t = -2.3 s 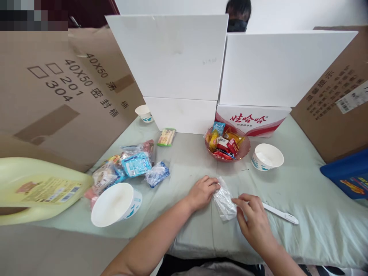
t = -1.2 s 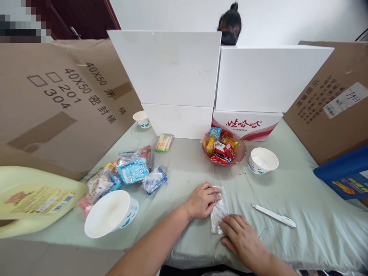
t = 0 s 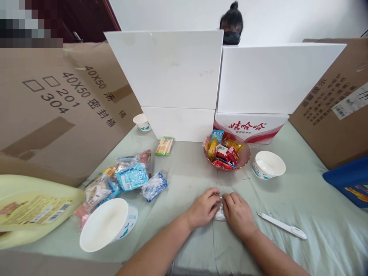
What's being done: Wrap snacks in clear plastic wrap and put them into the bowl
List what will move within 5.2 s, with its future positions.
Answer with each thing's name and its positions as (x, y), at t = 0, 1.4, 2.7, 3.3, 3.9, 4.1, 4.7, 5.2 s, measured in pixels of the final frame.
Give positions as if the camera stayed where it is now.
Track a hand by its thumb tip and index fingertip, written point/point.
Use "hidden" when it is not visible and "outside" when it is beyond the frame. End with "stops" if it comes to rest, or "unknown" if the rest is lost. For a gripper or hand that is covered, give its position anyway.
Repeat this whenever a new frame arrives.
clear plastic wrap sheet: (154, 186) (154, 186) (220, 210) (226, 212) (212, 212) (207, 208) (215, 219) (220, 242)
dark blue snack packets: (155, 186) (155, 186) (221, 211) (225, 214) (218, 216) (215, 215) (214, 218) (220, 216)
left hand: (217, 207)/(222, 204) (208, 194)/(212, 192) (216, 219)/(220, 215) (220, 219)/(223, 210) (178, 226)/(182, 225) (203, 231)/(213, 224) (202, 251)/(201, 256) (219, 224)/(218, 203)

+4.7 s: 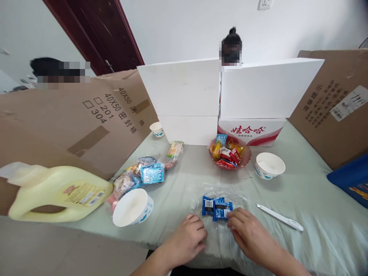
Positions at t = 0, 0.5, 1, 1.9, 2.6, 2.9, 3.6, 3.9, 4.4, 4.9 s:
clear plastic wrap sheet: (219, 209) (223, 229) (215, 219) (219, 223) (219, 211) (219, 212) (220, 220) (219, 209) (211, 201) (219, 202)
dark blue snack packets: (217, 208) (223, 209) (211, 203) (244, 157) stops
left hand: (206, 234)/(206, 238) (223, 215)/(222, 197) (212, 210)/(215, 192) (213, 206)/(213, 199) (212, 192)/(215, 182) (208, 195)/(208, 180) (183, 239)/(187, 244) (188, 208)/(192, 208) (187, 189)/(189, 183) (221, 221)/(222, 196)
right hand: (234, 230)/(229, 231) (230, 206)/(226, 202) (227, 210)/(225, 197) (228, 209)/(226, 192) (225, 198)/(225, 184) (233, 200)/(236, 184) (256, 255)/(253, 257) (252, 216)/(249, 219) (237, 193)/(234, 190) (243, 184)/(242, 181)

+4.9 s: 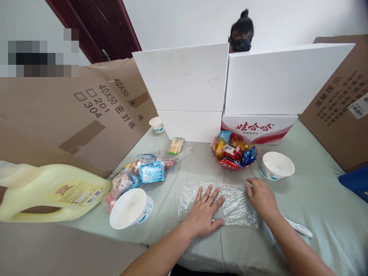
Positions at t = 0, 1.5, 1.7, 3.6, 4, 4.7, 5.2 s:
clear plastic wrap sheet: (221, 204) (217, 208) (217, 207) (246, 227) (243, 216) stops
left hand: (223, 224)/(225, 198) (181, 221)/(190, 217) (179, 213)/(186, 215) (237, 234)/(245, 230) (228, 222)/(236, 202) (238, 207)/(240, 204) (236, 208)/(244, 204)
right hand: (247, 185)/(245, 181) (244, 240)/(238, 227) (250, 234)/(245, 233) unknown

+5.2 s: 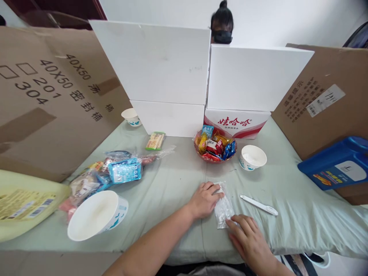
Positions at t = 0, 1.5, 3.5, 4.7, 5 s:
clear plastic wrap sheet: (223, 207) (217, 197) (253, 160) stops
clear plastic wrap sheet: (152, 158) (152, 158) (172, 168) (181, 172) (203, 187)
reddish-brown snack packet: (148, 160) (148, 160) (170, 167) (181, 172) (203, 188)
left hand: (217, 200)/(225, 195) (214, 196)/(216, 191) (182, 173)/(186, 172) (180, 185)/(185, 178) (203, 197)/(209, 196)
right hand: (234, 234)/(226, 227) (224, 197)/(219, 193) unknown

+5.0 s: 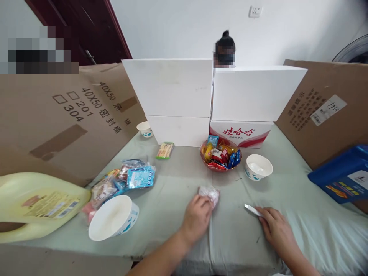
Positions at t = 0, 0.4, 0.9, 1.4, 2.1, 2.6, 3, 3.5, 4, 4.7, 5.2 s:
clear plastic wrap sheet: (209, 195) (214, 203) (212, 205) (210, 207) (208, 208) (209, 214) (211, 220) (227, 215) (225, 220) (216, 227) (212, 212)
reddish-brown snack packet: (209, 195) (214, 203) (214, 206) (209, 209) (207, 211) (209, 212) (206, 214) (227, 153) (221, 156) stops
left hand: (209, 205)/(215, 205) (217, 221)/(222, 218) (205, 202)/(199, 190) (188, 200)/(187, 200) (193, 186)/(194, 186) (195, 236)/(199, 230) (200, 207)/(204, 203) (204, 221)/(205, 202) (202, 217)/(204, 203) (184, 247)/(189, 252) (184, 201)/(185, 198)
right hand: (261, 216)/(255, 209) (223, 211)/(215, 207) (241, 212)/(241, 199) (240, 206)/(236, 203) (214, 229)/(206, 224) (234, 220)/(227, 211) (214, 222)/(203, 205) (229, 159)/(225, 150) (221, 163)/(221, 155) (250, 262)/(243, 265) (239, 204)/(238, 195)

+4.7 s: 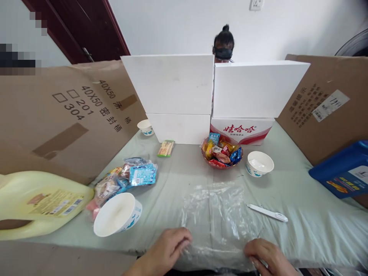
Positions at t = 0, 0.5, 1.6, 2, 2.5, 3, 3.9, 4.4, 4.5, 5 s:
clear plastic wrap sheet: (219, 222) (214, 208) (211, 208) (214, 211) (212, 207) (210, 204) (219, 222) (217, 214) (217, 213) (214, 212)
left hand: (187, 242)/(192, 246) (186, 198)/(187, 195) (204, 216)/(200, 193) (192, 236)/(197, 221) (180, 214)/(183, 215) (183, 192)/(183, 190) (217, 233)/(221, 228) (213, 258)/(214, 215) (213, 251)/(211, 211) (208, 217)/(211, 212)
right hand: (251, 255)/(244, 258) (240, 200)/(239, 191) (217, 211)/(218, 191) (237, 238)/(232, 217) (247, 226)/(241, 223) (237, 199)/(236, 196) (244, 259)/(235, 242) (223, 211)/(218, 209) (215, 202)/(212, 198) (209, 197)/(207, 191)

